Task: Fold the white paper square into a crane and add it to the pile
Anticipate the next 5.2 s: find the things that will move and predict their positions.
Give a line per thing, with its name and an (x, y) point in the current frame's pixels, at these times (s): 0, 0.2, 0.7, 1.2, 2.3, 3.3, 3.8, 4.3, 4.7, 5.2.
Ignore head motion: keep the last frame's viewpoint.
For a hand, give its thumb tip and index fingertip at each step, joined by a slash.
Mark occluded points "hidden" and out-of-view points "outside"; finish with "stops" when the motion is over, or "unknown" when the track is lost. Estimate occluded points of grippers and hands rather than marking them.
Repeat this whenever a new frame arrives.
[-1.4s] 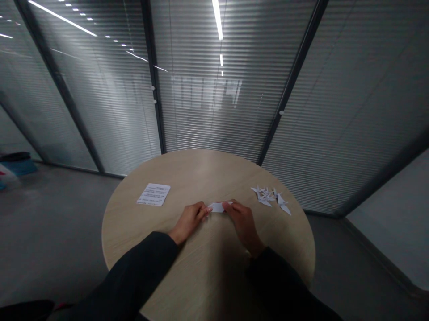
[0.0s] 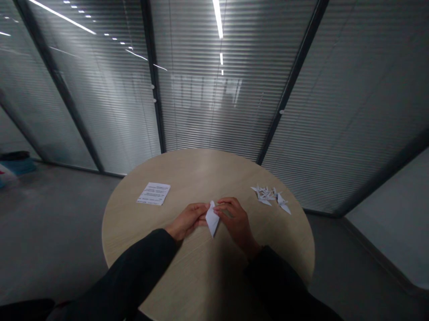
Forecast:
partly folded white origami paper: (212, 218) (211, 217) (204, 206) (202, 207) (212, 206) (212, 208) (215, 206) (211, 205) (212, 206) (208, 208)
left hand: (213, 206)/(215, 212) (212, 206)/(212, 210) (204, 198)/(204, 202) (208, 203)/(207, 203) (213, 206)/(210, 211) (216, 213)/(210, 217) (213, 207)/(211, 209) (204, 201)/(205, 195) (206, 201)/(205, 193) (211, 204)/(211, 207)
right hand: (216, 209)/(214, 209) (213, 213)/(211, 215) (209, 219)/(205, 223) (208, 219)/(205, 224) (215, 208)/(216, 210) (214, 207)/(212, 208) (219, 204)/(217, 207) (218, 205)/(213, 206) (217, 204)/(213, 208) (217, 211)/(213, 206)

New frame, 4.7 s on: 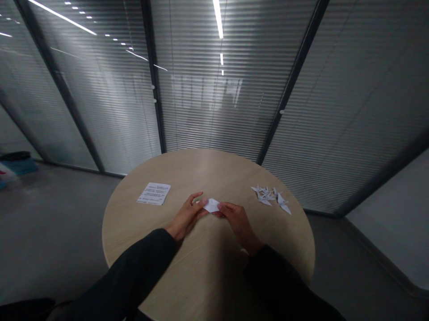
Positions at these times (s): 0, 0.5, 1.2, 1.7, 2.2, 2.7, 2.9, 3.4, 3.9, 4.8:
left hand: (206, 201)/(205, 193) (211, 204)/(211, 207) (210, 206)/(210, 207) (212, 207)/(212, 207) (215, 215)/(212, 208) (215, 214)/(210, 207) (214, 213)/(209, 207) (213, 210)/(208, 204) (214, 210)/(213, 210) (214, 210)/(214, 214)
right hand: (217, 204)/(213, 208) (217, 211)/(213, 206) (211, 213)/(208, 216) (215, 209)/(218, 208) (214, 210)/(221, 204) (214, 209)/(219, 204) (214, 209)/(218, 205) (214, 208)/(218, 205) (214, 208)/(213, 202) (216, 208)/(211, 206)

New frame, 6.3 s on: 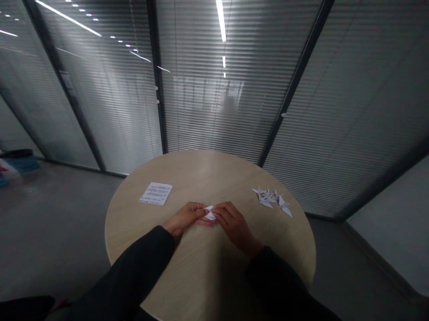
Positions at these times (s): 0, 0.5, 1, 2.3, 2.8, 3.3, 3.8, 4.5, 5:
right hand: (217, 214)/(210, 215) (219, 208)/(216, 204) (216, 209)/(216, 211) (216, 208)/(215, 213) (217, 210)/(216, 213) (217, 211)/(217, 216) (217, 210)/(212, 208) stops

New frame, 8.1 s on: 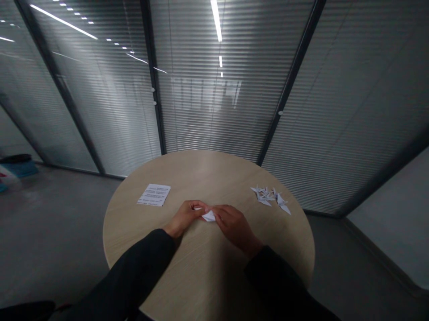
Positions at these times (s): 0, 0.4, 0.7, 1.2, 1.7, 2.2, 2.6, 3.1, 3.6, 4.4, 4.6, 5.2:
partly folded white origami paper: (209, 215) (210, 213) (211, 213) (210, 213) (210, 215) (210, 217) (212, 215) (211, 213) (208, 204) (211, 209) (210, 210) (211, 215)
left hand: (212, 210)/(210, 211) (210, 208)/(212, 211) (210, 209)/(213, 211) (209, 209)/(213, 211) (209, 210)/(212, 214) (211, 210)/(213, 212) (209, 209)/(210, 213) (209, 207)/(210, 205) (210, 204)/(203, 191) (213, 211)/(214, 207) (212, 209)/(213, 211) (214, 211)/(214, 213)

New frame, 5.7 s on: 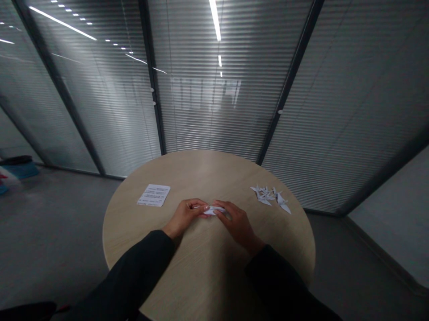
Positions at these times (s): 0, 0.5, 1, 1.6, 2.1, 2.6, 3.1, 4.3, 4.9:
left hand: (212, 207)/(210, 210) (208, 207)/(211, 209) (209, 209)/(213, 211) (209, 208)/(212, 211) (210, 209)/(211, 214) (209, 208)/(208, 214) (210, 207)/(207, 196) (211, 212)/(210, 212) (214, 214)/(216, 211)
right hand: (217, 211)/(211, 207) (218, 208)/(213, 209) (216, 209)/(213, 209) (216, 210)/(213, 211) (216, 210)/(214, 214) (214, 213)/(212, 216) (217, 209)/(215, 214) stops

